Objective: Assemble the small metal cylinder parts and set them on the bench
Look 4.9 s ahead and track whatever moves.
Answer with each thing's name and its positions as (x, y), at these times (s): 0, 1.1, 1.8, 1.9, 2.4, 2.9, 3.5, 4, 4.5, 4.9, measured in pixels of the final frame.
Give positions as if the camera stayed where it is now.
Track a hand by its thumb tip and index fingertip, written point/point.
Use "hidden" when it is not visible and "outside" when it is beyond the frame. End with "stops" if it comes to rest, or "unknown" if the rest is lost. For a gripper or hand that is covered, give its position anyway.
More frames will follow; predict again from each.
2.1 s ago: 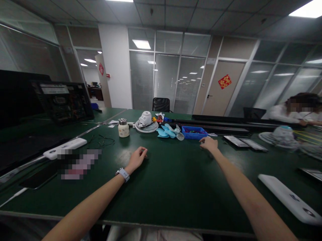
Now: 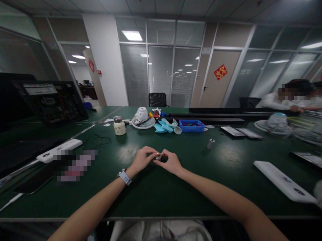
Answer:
small silver metal cylinder: (158, 157) (160, 156) (162, 156) (163, 154) (165, 150) stops
left hand: (158, 154)/(159, 154) (151, 151)/(148, 150) (144, 147)/(144, 149) (144, 147)/(144, 149) (147, 151)/(150, 148) (143, 154)/(145, 158) (143, 153)/(146, 157) (146, 150)/(149, 151) stops
right hand: (155, 162)/(160, 159) (157, 158)/(163, 156) (160, 153)/(164, 154) (161, 152)/(164, 153) (167, 146)/(162, 147) (170, 145)/(163, 145) (170, 144)/(164, 145) (167, 146)/(162, 146) (166, 147)/(163, 147) (163, 150)/(161, 146)

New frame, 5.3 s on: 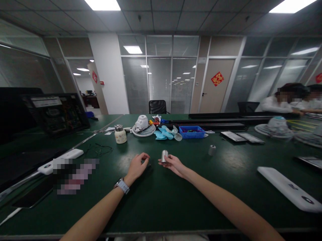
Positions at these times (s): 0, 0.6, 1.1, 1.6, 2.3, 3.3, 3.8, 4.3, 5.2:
small silver metal cylinder: (165, 157) (164, 157) (164, 157) (166, 157) (166, 157) (168, 159) (169, 159) (170, 164) (181, 161)
left hand: (148, 158)/(149, 158) (148, 159)/(149, 158) (154, 164)/(152, 159) (153, 165)/(152, 160) (153, 165)/(152, 161) (151, 163)/(151, 159) (146, 153)/(149, 154) stops
right hand: (164, 156)/(164, 156) (165, 155)/(162, 155) (165, 155)/(162, 155) (165, 155)/(162, 154) (165, 155)/(162, 154) (165, 155)/(162, 154) (168, 153)/(163, 154) (163, 161)/(164, 158) (177, 164)/(177, 156)

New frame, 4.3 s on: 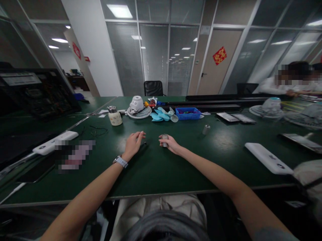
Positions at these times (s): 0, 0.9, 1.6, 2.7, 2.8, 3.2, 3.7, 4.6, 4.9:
small silver metal cylinder: (165, 141) (175, 139) (203, 133) (200, 132) stops
tiny dark metal insert: (145, 143) (145, 143) hidden (193, 125) (201, 124) (201, 126) (201, 127) hidden hidden
right hand: (158, 140)/(160, 137) (172, 142)/(172, 136) (197, 134)/(201, 126) (195, 126)/(191, 125) (203, 124)/(200, 123) (204, 128)/(201, 126) (204, 128)/(202, 126) (201, 127)/(199, 122) (208, 125)/(213, 118)

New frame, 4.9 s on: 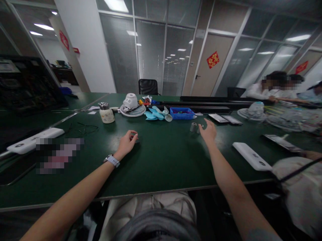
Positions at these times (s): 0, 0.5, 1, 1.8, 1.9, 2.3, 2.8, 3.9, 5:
small silver metal cylinder: (200, 129) (201, 126) (147, 142) (152, 141) (153, 141) (153, 142) (157, 142) (160, 142) (160, 142)
tiny dark metal insert: hidden hidden (148, 137) hidden hidden hidden (140, 142) stops
left hand: (138, 135)/(137, 134) (138, 135)/(137, 134) (146, 137)/(149, 135) (137, 136)/(133, 131) (139, 139)/(136, 133) (140, 137)/(138, 132) (138, 134)/(137, 132) (130, 135)/(134, 140) (131, 136)/(130, 142)
right hand: (201, 125)/(205, 119) (195, 125)/(199, 123) (144, 148)/(144, 142) (148, 146)/(150, 140) (150, 146)/(151, 139) (151, 143)/(152, 139) (159, 137)/(153, 140) (160, 136)/(155, 140) (160, 134)/(154, 139)

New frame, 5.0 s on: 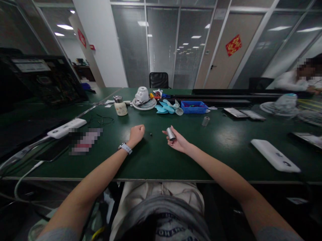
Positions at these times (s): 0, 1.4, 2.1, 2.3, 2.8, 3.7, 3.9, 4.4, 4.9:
small silver metal cylinder: (206, 121) (206, 121) (206, 121) (206, 121) (206, 121) (206, 121) (205, 118) (189, 121) (162, 130)
small silver metal cylinder: (171, 135) (214, 126) stops
tiny dark metal insert: (151, 135) (151, 135) (150, 134) (150, 134) (218, 117) hidden hidden hidden hidden
left hand: (143, 128)/(142, 133) (144, 128)/(144, 134) (142, 128)/(144, 132) (144, 129)/(146, 133) (144, 130)/(146, 133) (144, 129)/(146, 133) (144, 129)/(146, 133) (145, 129)/(148, 133) (159, 132)/(158, 126)
right hand: (171, 127)/(164, 131) (208, 126)/(212, 125) (151, 134)/(153, 130) (150, 133)/(151, 133) (221, 116)/(221, 117) (212, 116)/(219, 112) (201, 117)/(207, 114) (184, 121)/(187, 113) (157, 137)/(159, 124)

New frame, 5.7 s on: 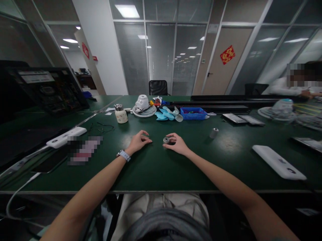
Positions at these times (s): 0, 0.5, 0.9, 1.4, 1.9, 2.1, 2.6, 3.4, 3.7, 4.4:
small silver metal cylinder: (167, 141) (167, 140) (170, 141) (184, 126) (208, 127) stops
small silver metal cylinder: (214, 133) (214, 133) (214, 133) (214, 133) (214, 133) (214, 133) (214, 133) (214, 133) (214, 133) (196, 134)
tiny dark metal insert: (150, 141) (151, 142) (151, 142) (151, 142) (151, 142) (151, 142) (149, 141) (208, 122) (208, 123) hidden
left hand: (152, 141)/(148, 135) (149, 134)/(148, 134) (150, 135)/(149, 135) (150, 134)/(149, 134) (150, 135)/(149, 135) (150, 135)/(149, 135) (142, 133)/(146, 136) (145, 137)/(145, 143) (145, 136)/(144, 143) (148, 135)/(148, 140)
right hand: (164, 147)/(167, 137) (169, 136)/(163, 138) (169, 135)/(165, 138) (181, 128)/(184, 126) (206, 125)/(209, 125) (207, 124)/(211, 123) (148, 142)/(150, 141) (209, 122)/(210, 123) (209, 123)/(210, 124) (191, 136)/(193, 132)

